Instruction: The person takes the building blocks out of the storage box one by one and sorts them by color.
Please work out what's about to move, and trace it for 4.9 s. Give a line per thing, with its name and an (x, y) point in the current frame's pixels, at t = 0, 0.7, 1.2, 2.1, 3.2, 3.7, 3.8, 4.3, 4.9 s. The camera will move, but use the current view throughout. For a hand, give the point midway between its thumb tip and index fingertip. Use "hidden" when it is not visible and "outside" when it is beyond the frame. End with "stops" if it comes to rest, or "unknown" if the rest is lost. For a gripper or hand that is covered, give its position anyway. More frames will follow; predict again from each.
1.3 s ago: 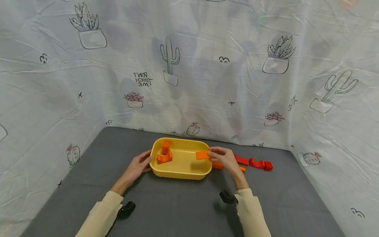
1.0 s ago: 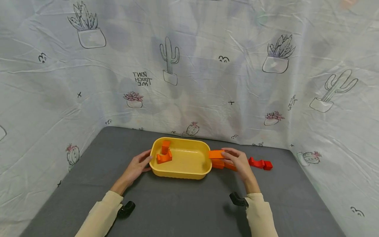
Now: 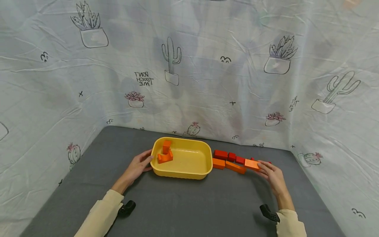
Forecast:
right hand: (259, 164) (259, 169) (256, 170) (246, 159) (191, 155) (169, 156) (167, 156) (163, 163) (164, 162)

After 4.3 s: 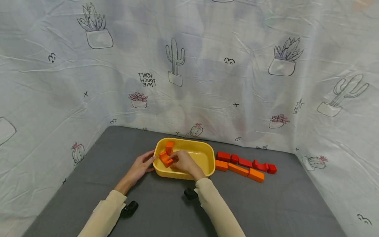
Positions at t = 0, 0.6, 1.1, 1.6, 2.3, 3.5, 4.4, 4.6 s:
orange arch block: (166, 160) (167, 160) (168, 161) (175, 162) (191, 157) (237, 163) (266, 173) (269, 174)
right hand: (166, 164) (166, 163) (168, 160) (175, 158) (194, 154) (244, 160) (272, 172) (275, 172)

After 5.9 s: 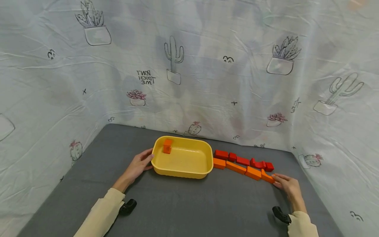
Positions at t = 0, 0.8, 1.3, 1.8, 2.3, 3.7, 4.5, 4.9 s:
right hand: (273, 177) (275, 176) (276, 167) (263, 158) (242, 151) (175, 149) (163, 147) (160, 148)

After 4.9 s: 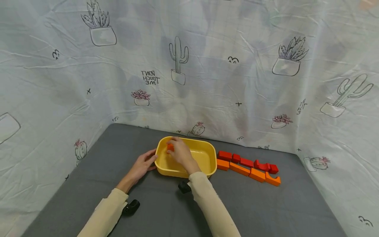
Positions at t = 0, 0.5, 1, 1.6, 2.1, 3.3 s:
orange arch block: (170, 148) (174, 152) (180, 152) (191, 150) (204, 146) (285, 172)
right hand: (164, 148) (169, 150) (177, 149) (192, 148) (208, 144) (290, 172)

